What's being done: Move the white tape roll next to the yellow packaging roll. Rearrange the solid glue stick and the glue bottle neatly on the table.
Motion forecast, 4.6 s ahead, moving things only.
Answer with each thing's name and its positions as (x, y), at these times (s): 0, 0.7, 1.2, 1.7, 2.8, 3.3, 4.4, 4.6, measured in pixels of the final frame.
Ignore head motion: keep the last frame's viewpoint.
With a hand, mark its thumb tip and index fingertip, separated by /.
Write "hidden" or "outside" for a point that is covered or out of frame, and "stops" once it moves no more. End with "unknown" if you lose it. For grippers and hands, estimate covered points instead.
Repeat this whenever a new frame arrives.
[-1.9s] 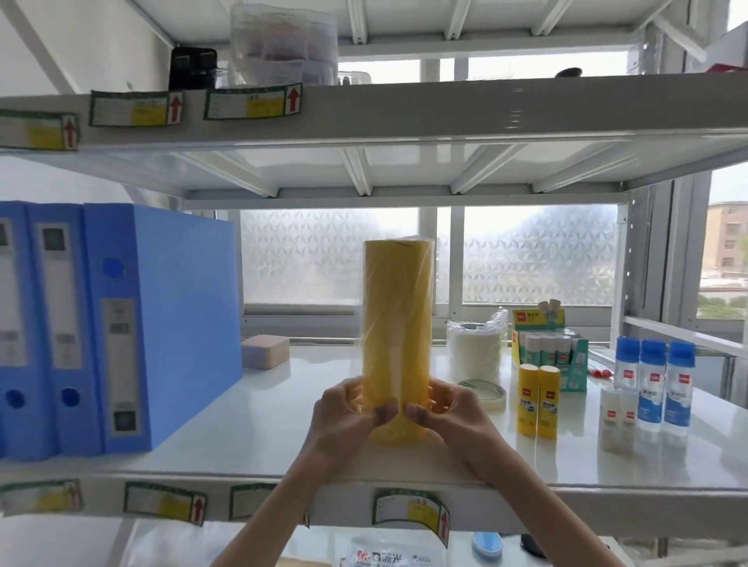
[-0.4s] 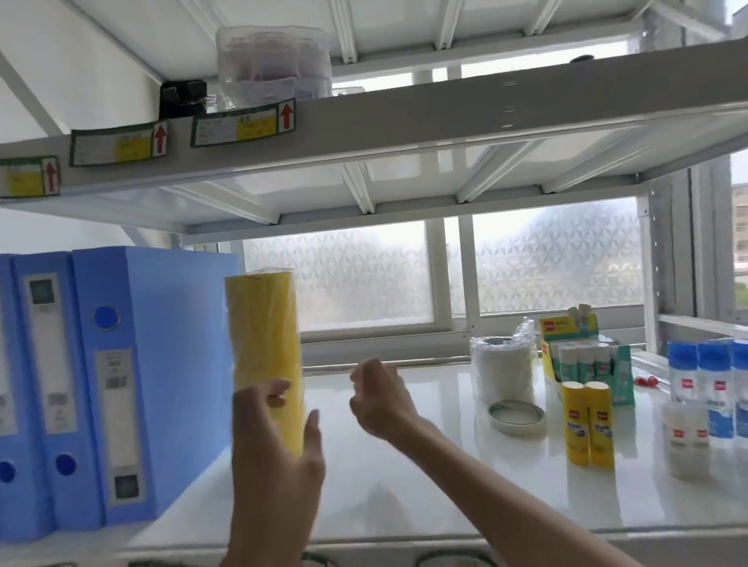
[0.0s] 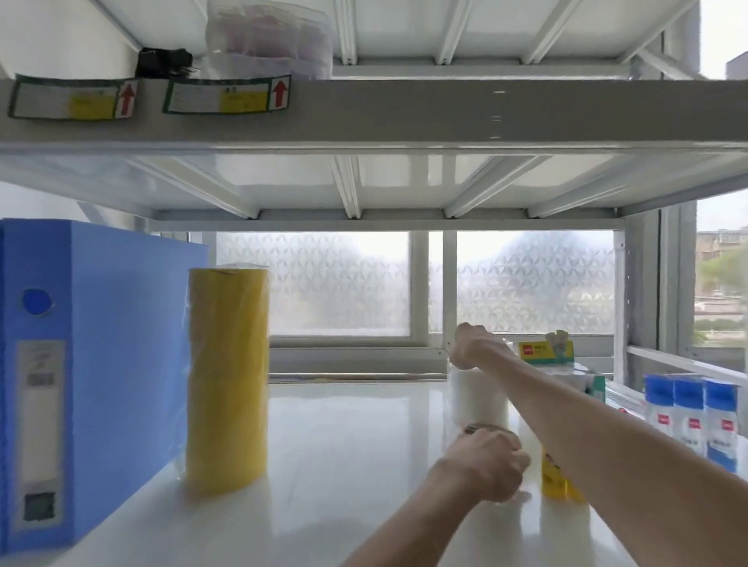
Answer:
wrapped stack of white tape: (478, 392) (385, 411) (303, 431) (305, 434) (309, 426) stops
thin white tape roll with green core: (492, 442) (333, 482) (297, 501) (301, 509) stops
pair of yellow glue sticks: (562, 474) (562, 474) (562, 474) (562, 474) (551, 445) (394, 418) (386, 420) (386, 420)
left hand: (508, 456)/(506, 456) (357, 498)/(370, 484) (318, 522)/(335, 492) (316, 544)/(328, 520) (542, 478)/(540, 484) (387, 445)/(378, 435) (608, 512)/(573, 462) (660, 490)/(625, 469)
right hand: (464, 357)/(465, 343) (364, 371)/(375, 369) (309, 396)/(307, 405) (316, 396)/(311, 402) (558, 471)/(559, 449) (398, 445)/(402, 437) (694, 486)/(689, 461) (695, 521)/(700, 491)

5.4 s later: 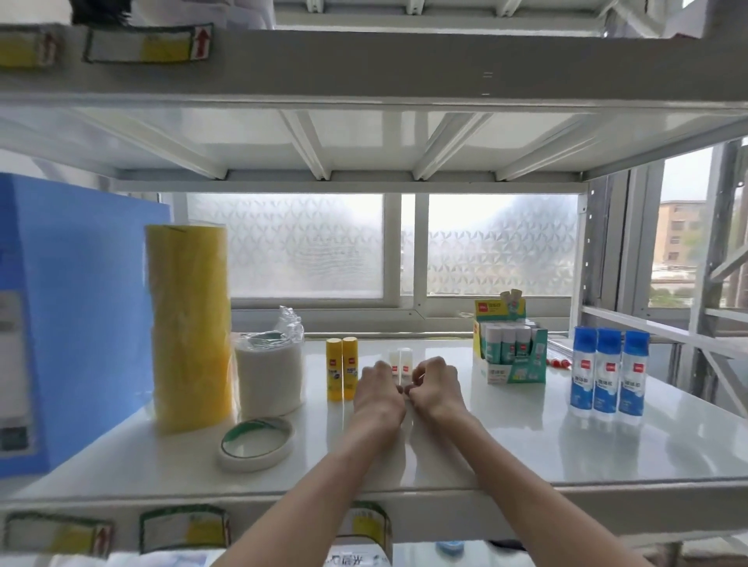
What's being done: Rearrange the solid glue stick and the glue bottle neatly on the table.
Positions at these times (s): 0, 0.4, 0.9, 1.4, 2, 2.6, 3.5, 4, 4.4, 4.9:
green and yellow glue stick display box: (510, 343) (510, 343) (510, 343) (506, 341) (461, 350) (444, 353) stops
three blue-capped glue bottles: (608, 374) (608, 374) (608, 374) (608, 374) (608, 374) (608, 374) (608, 373) (594, 367) (554, 358) (533, 352)
left hand: (404, 385)/(390, 376) (389, 381)/(384, 375) (395, 387)/(386, 378) (439, 415)/(437, 415) (438, 416)/(438, 420) (436, 418)/(440, 419) (604, 405)/(559, 381) (589, 395)/(562, 380) (553, 386)/(529, 372) (527, 380)/(509, 367)
right hand: (408, 389)/(410, 388) (397, 387)/(398, 386) (433, 376)/(442, 360) (468, 343)/(539, 323) (428, 354)/(483, 334) (406, 356)/(468, 335) (614, 408)/(629, 392) (613, 409)/(605, 399) (572, 393)/(563, 376) (549, 386)/(544, 367)

